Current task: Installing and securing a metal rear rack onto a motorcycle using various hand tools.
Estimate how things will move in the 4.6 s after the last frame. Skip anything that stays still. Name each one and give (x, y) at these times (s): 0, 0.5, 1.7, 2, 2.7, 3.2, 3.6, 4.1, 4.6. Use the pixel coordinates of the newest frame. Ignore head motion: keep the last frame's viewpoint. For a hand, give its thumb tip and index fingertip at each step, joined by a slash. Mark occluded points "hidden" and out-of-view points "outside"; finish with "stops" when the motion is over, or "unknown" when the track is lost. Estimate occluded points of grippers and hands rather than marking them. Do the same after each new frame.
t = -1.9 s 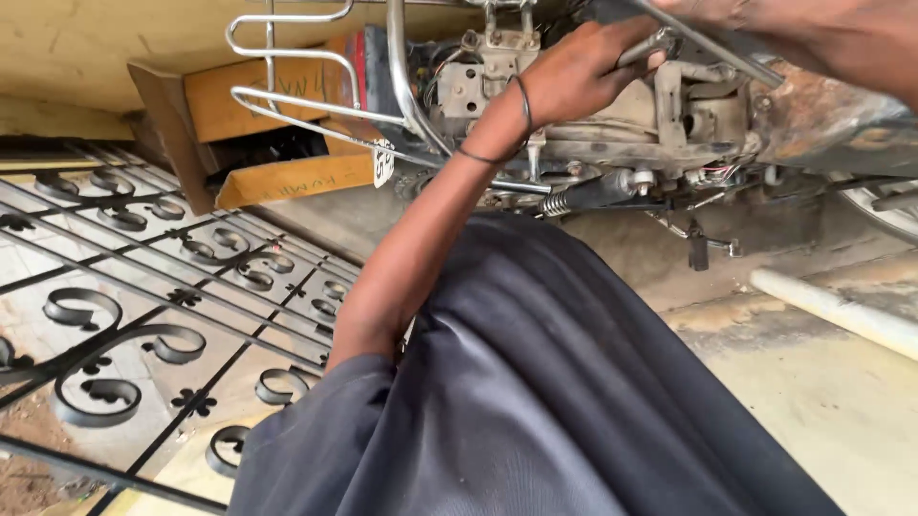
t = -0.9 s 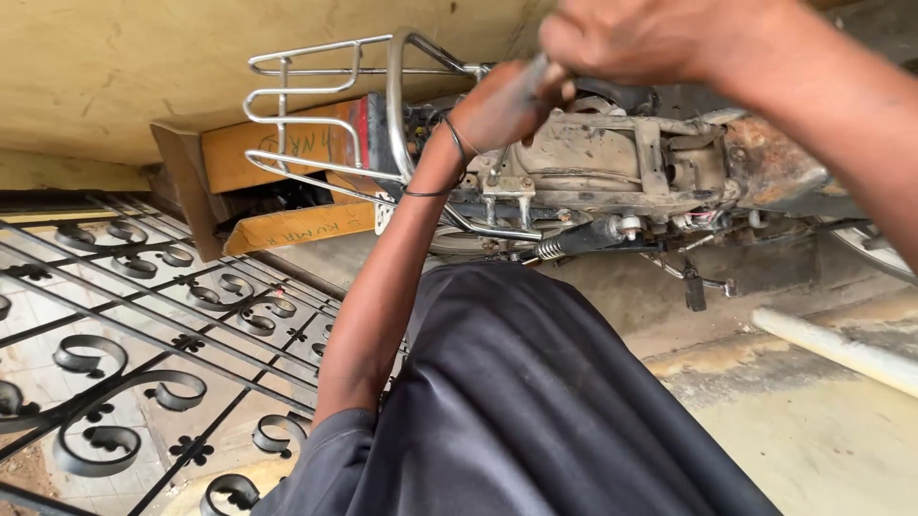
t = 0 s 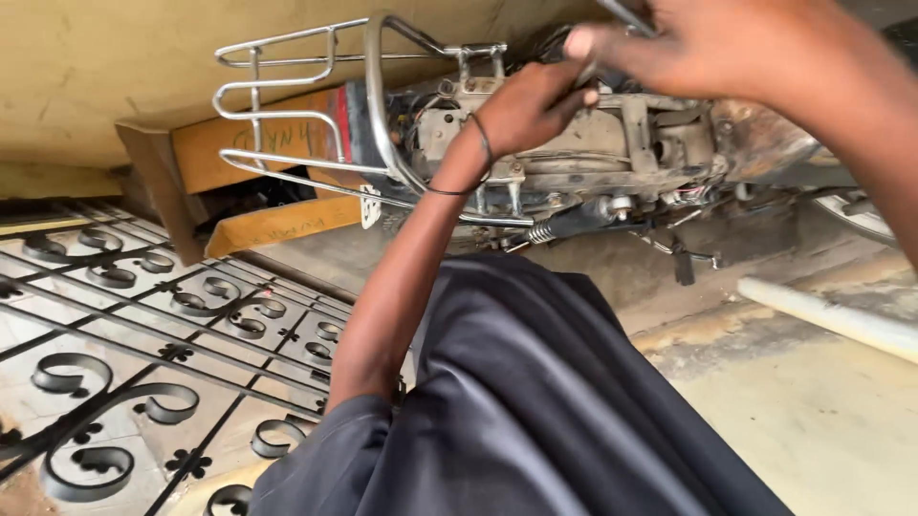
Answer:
metal T-handle socket wrench: (600, 52) (577, 41) (614, 38) (591, 44) (572, 49) (566, 73) (592, 128) (589, 155) (583, 135)
left hand: (597, 87)/(586, 77) (596, 87)/(592, 83) (587, 94)/(585, 83) (581, 93)/(576, 87) (562, 106)/(562, 105) (549, 109)/(555, 82) (656, 125)/(652, 8) (644, 68)/(643, 20) (654, 25)/(635, 33)

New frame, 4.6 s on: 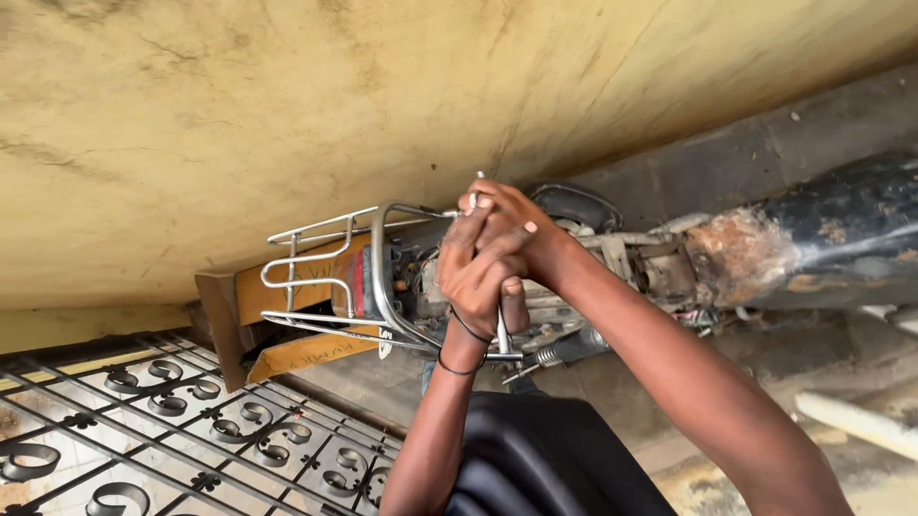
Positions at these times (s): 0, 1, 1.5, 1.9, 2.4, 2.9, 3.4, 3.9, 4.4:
metal T-handle socket wrench: (502, 318) (488, 247) (479, 245) (510, 247) (502, 259) (505, 257) (495, 246) (490, 300) (562, 301)
left hand: (517, 268)/(518, 261) (508, 298)/(475, 258) (511, 290)/(498, 281) (508, 283)/(496, 270) (495, 289)/(490, 285) (495, 288)/(493, 286) (490, 275)/(486, 270) (504, 350)/(481, 328) (445, 389)/(427, 364)
right hand: (470, 257)/(479, 244) (507, 266)/(489, 232) (503, 256)/(500, 237) (509, 253)/(511, 239) (511, 267)/(507, 246) (512, 266)/(511, 244) (500, 258)/(496, 244) (458, 255)/(486, 257) (625, 261)/(642, 270)

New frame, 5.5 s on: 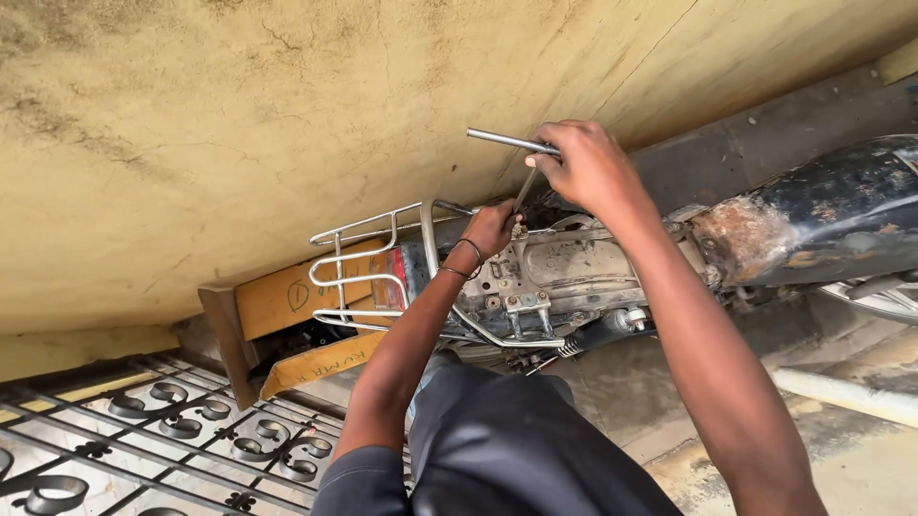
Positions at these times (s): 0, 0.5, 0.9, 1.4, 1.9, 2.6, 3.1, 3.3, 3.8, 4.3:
metal T-handle socket wrench: (531, 175) (529, 162) (533, 164) (516, 162) (518, 159) (526, 156) (529, 155) (534, 163) (538, 160) (526, 154)
left hand: (518, 216)/(520, 213) (514, 209)/(519, 206) (513, 210)/(516, 206) (507, 221)/(509, 217) (506, 210)/(503, 204) (518, 199)/(514, 198) stops
right hand: (532, 158)/(539, 140) (530, 133)/(537, 125) (533, 132)/(537, 133) (551, 142)/(508, 118) (535, 120)/(519, 105) (548, 117)/(511, 108) (545, 120)/(543, 114) (560, 135)/(521, 123) (566, 122)/(553, 115) (545, 98)/(537, 98)

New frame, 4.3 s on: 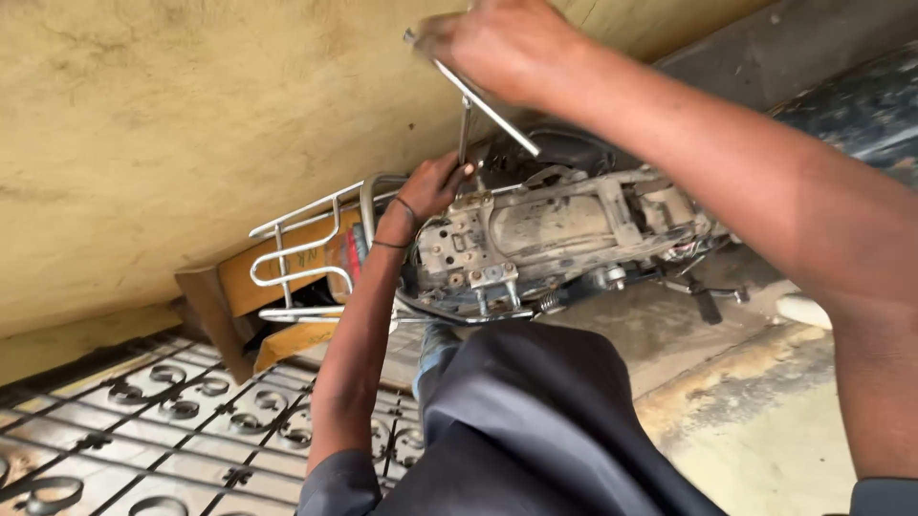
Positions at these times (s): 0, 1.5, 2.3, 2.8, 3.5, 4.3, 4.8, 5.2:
metal T-handle socket wrench: (465, 120) (476, 128) (453, 83) (473, 117) (460, 138) (499, 129) (485, 144) (446, 153)
left hand: (471, 168)/(470, 167) (475, 171)/(477, 164) (500, 136)/(404, 56) (437, 12)/(470, 16) (457, 105)/(479, 125) (487, 157)/(488, 138) (497, 177)/(451, 131) (470, 101)/(456, 51)
right hand: (463, 58)/(456, 57) (502, 80)/(477, 80) (466, 74)/(476, 69) (473, 105)/(489, 101) (469, 128)/(456, 78) (504, 126)/(476, 102) (458, 132)/(485, 118) (486, 108)/(488, 90)

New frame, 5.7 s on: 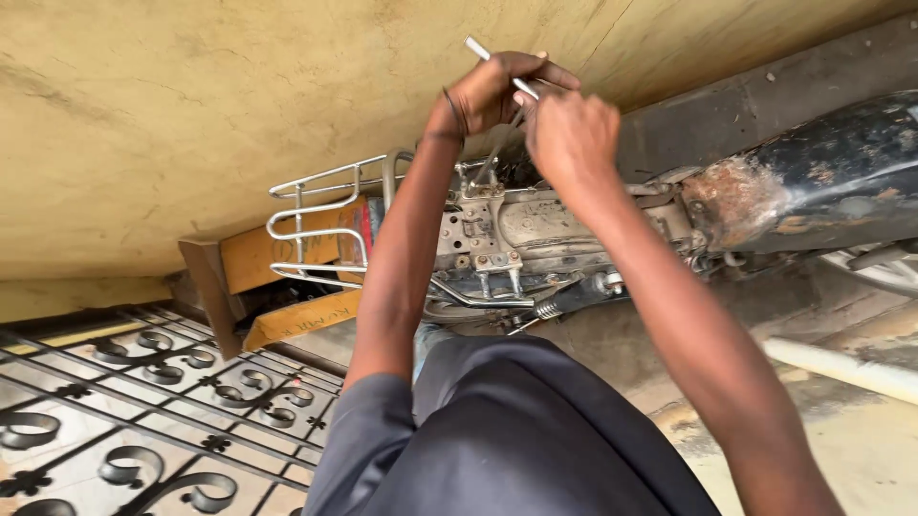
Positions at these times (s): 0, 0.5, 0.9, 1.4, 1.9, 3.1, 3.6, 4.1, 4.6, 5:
metal T-handle socket wrench: (511, 123) (537, 127) (530, 101) (520, 127) (519, 117) (516, 154) (492, 93) (516, 146) (508, 168) (505, 165)
left hand: (536, 47)/(566, 74) (487, 59)/(543, 85) (518, 105)/(532, 119) (523, 126)/(532, 130) (517, 126)/(528, 135) (573, 156)/(511, 79) (559, 131)/(556, 91) (536, 120)/(469, 34) (519, 148)/(491, 112) (490, 126)/(481, 116)
right hand: (530, 112)/(550, 109) (544, 118)/(514, 95) (525, 79)/(533, 85) (540, 113)/(534, 89) (542, 88)/(512, 81) (502, 116)/(506, 110) (490, 113)/(492, 110) (489, 109)/(491, 98) (483, 97)/(488, 93) (468, 86)/(468, 87)

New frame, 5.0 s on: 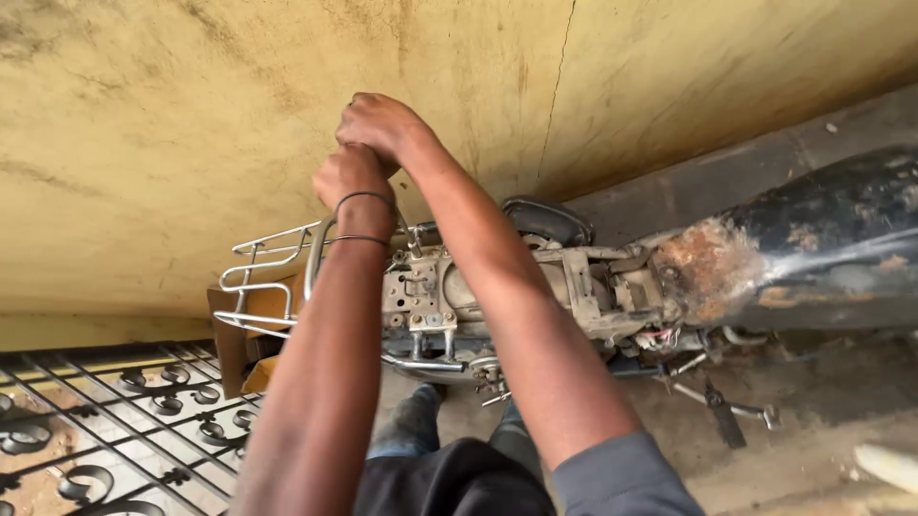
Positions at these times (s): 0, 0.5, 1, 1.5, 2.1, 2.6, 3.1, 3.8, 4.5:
metal T-handle socket wrench: (399, 212) (391, 200) (407, 206) (409, 193) (342, 196) (415, 272) (464, 323) (508, 323) (601, 384)
left hand: (368, 179)/(362, 171) (345, 182)/(346, 181) (358, 177)/(358, 174) (382, 157)/(381, 150) (357, 278)/(354, 251) (354, 381)/(340, 346) (362, 382)/(351, 356) (347, 376)/(343, 343) (346, 377)/(340, 348)
right hand: (359, 145)/(360, 146) (365, 156)/(361, 155) (379, 164)/(376, 155) (391, 142)/(384, 132) (308, 129)/(337, 131) unknown

